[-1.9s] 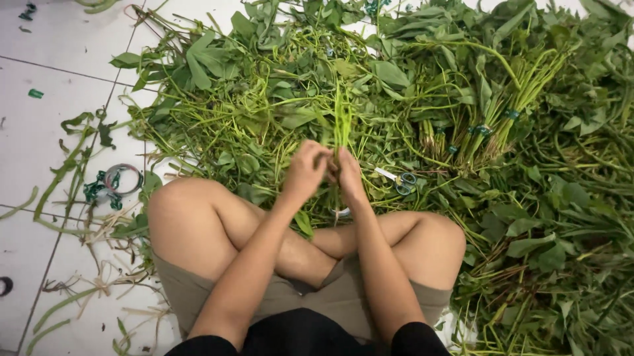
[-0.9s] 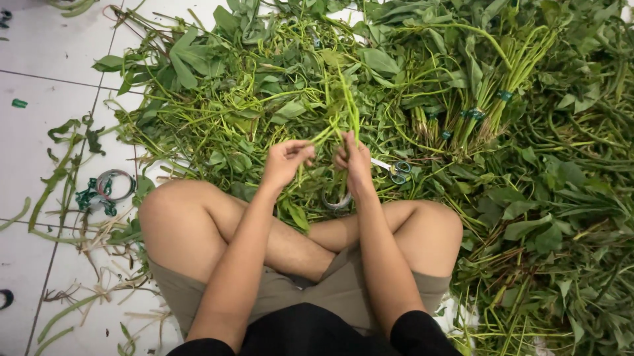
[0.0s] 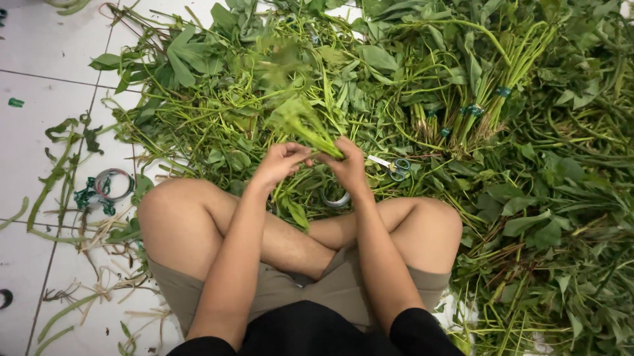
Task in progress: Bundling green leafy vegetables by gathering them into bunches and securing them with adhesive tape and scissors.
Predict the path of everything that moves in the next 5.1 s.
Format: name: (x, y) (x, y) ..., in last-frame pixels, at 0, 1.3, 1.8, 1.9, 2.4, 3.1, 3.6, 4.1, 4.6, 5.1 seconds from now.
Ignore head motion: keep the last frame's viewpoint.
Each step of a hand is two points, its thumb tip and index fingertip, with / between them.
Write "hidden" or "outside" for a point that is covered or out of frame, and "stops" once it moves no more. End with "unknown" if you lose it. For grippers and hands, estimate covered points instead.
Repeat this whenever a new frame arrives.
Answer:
bunch of green stems: (322, 141) (338, 131) (391, 127) (390, 124) (373, 121) (386, 119) (390, 120) (370, 118) (382, 122) (408, 119)
left hand: (308, 154)/(310, 151) (325, 157)/(323, 148) (297, 107)/(291, 99) (294, 101)/(288, 96) (321, 102)/(321, 96) (330, 101)/(331, 92) (313, 80)/(313, 71) (330, 127)/(329, 118) (347, 136)/(345, 128) (329, 94)/(339, 82)
right hand: (314, 158)/(325, 153) (323, 141)/(324, 149) (383, 127)/(373, 133) (381, 126)/(372, 132) (370, 122)/(356, 131) (382, 121)/(375, 127) (377, 119)/(375, 121) (359, 119)/(354, 125) (369, 122)/(371, 126) (398, 117)/(399, 125)

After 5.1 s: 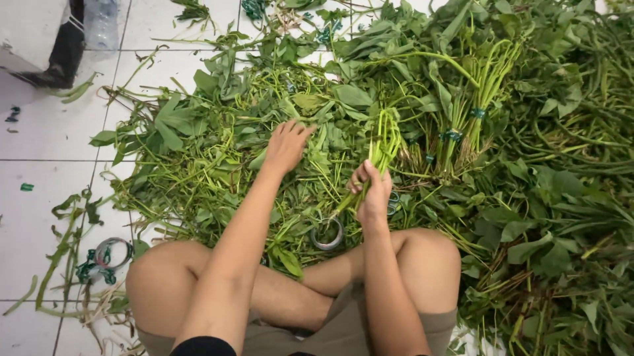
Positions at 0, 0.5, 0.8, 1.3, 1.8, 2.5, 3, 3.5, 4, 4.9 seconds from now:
bunch of green stems: (378, 160) (373, 163) (360, 167) (356, 162) (369, 161) (361, 165) (344, 170) (335, 167) (372, 165) (359, 161)
left hand: (304, 142)/(312, 129) (239, 121)/(240, 120) (238, 149)/(240, 146) (311, 181)/(305, 176) (303, 148)/(299, 145) (272, 92)/(275, 87) (300, 105)/(297, 94) (269, 115)/(267, 108) (300, 177)/(304, 174) (226, 145)/(244, 140)
right hand: (368, 160)/(371, 167) (364, 161)/(364, 167) (346, 165)/(349, 172) (346, 160)/(340, 169) (357, 159)/(358, 168) (345, 165)/(349, 171) (334, 176)/(324, 178) (332, 169)/(324, 176) (365, 163)/(362, 162) (347, 166)/(349, 169)

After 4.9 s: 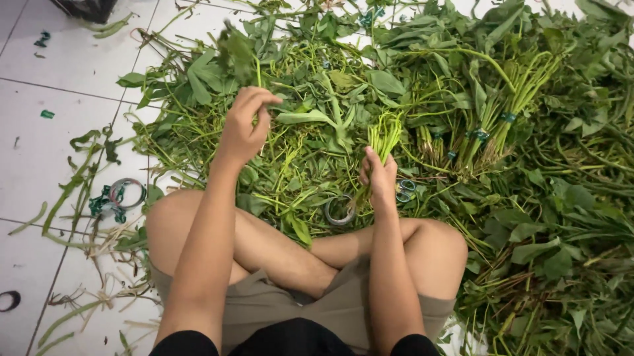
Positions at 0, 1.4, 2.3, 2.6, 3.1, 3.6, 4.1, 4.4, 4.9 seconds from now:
bunch of green stems: (382, 146) (374, 150) (344, 159) (346, 158) (329, 165) (363, 157) (371, 155) (362, 156) (372, 152)
left hand: (263, 104)/(281, 103) (289, 175)/(276, 162) (278, 125)/(276, 123) (273, 117)/(271, 112) (295, 131)/(294, 127) (326, 182)/(329, 173) (270, 121)/(259, 114) (254, 127)/(253, 125) (276, 118)/(285, 118)
right hand: (370, 149)/(370, 152) (362, 150)/(361, 153) (331, 165)/(332, 167) (334, 163)/(333, 163) (315, 177)/(323, 181) (357, 154)/(351, 175) (360, 152)/(361, 163) (351, 156)/(352, 165) (365, 152)/(362, 158)

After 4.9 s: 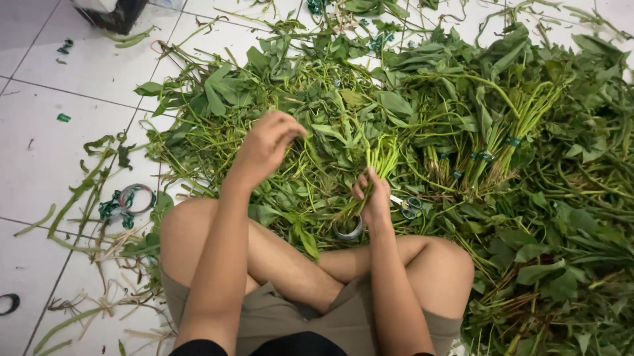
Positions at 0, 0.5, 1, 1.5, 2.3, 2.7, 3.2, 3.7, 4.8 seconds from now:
bunch of green stems: (379, 168) (341, 178) (384, 172) (375, 169) (363, 171) (344, 178) (342, 177) (355, 176) (342, 177)
left hand: (294, 131)/(302, 131) (332, 165)/(342, 162) (277, 130)/(270, 132) (269, 109)/(267, 98) (301, 123)/(302, 118) (332, 154)/(328, 150) (319, 147)/(308, 147) (252, 153)/(238, 150) (226, 108)/(225, 114)
right hand: (372, 167)/(370, 173) (329, 183)/(334, 198) (373, 168)/(373, 180) (364, 167)/(366, 177) (353, 170)/(354, 176) (328, 181)/(331, 182) (330, 188)/(331, 184) (341, 184)/(345, 181) (331, 188)/(335, 186)

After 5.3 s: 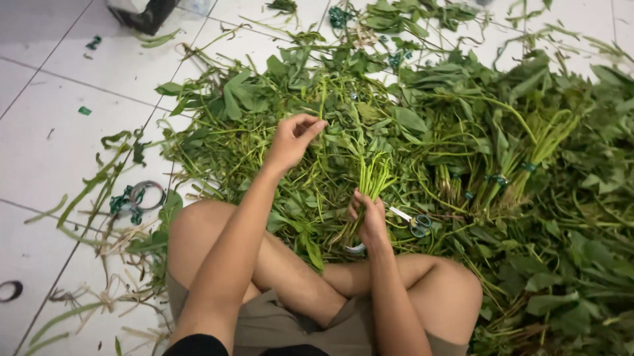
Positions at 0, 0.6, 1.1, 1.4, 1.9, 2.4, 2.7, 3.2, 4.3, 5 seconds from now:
bunch of green stems: (371, 189) (385, 187) (383, 188) (383, 188) (396, 194) (419, 194) (422, 192) (404, 190) (394, 191) (392, 192)
light green pointed leaf: hidden hidden hidden hidden hidden hidden hidden (272, 146) (215, 142) (215, 142)
left hand: (326, 125)/(321, 123) (337, 139)/(335, 140) (329, 128)/(329, 130) (333, 133)/(333, 134) (373, 219)/(369, 213) (330, 162)/(323, 157) (294, 149)/(290, 153) (293, 165)/(282, 163) (320, 175)/(315, 166) (297, 139)/(297, 134)
right hand: (356, 193)/(359, 192) (374, 187)/(375, 192) (372, 189)/(369, 186) (371, 190)/(367, 186) (383, 188)/(384, 194) (408, 188)/(406, 189) (410, 187)/(411, 189) (391, 185)/(392, 186) (380, 187)/(382, 186) (377, 187)/(379, 187)

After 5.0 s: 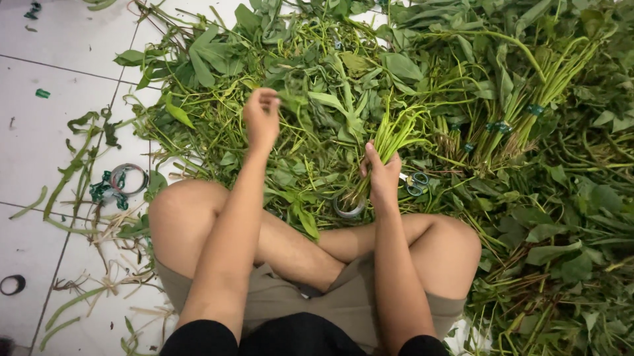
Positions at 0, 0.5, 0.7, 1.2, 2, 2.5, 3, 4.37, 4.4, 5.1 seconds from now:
bunch of green stems: (386, 148) (381, 144) (378, 144) (346, 148) (369, 148) (357, 147) (344, 153) (329, 149) stops
roll of green adhesive tape: (349, 207) (349, 207) (349, 207) (349, 207) (349, 207) (349, 207) (349, 207) (356, 178) (355, 179) (360, 180)
left hand: (276, 98)/(275, 92) (289, 110)/(294, 76) (319, 137)/(321, 117) (324, 131)/(322, 116) (353, 167)/(354, 157) (354, 179)/(347, 162) (353, 164)/(354, 161) (349, 164)/(338, 163) (347, 159)/(336, 160) (346, 175)/(338, 166)
right hand: (369, 145)/(372, 145) (364, 144)/(366, 144) (361, 144)/(365, 144) (330, 154)/(336, 159) (361, 147)/(358, 148) (351, 146)/(343, 146) (361, 151)/(351, 150) (357, 197)/(362, 193) (357, 199)/(361, 194) (364, 201)/(366, 194)

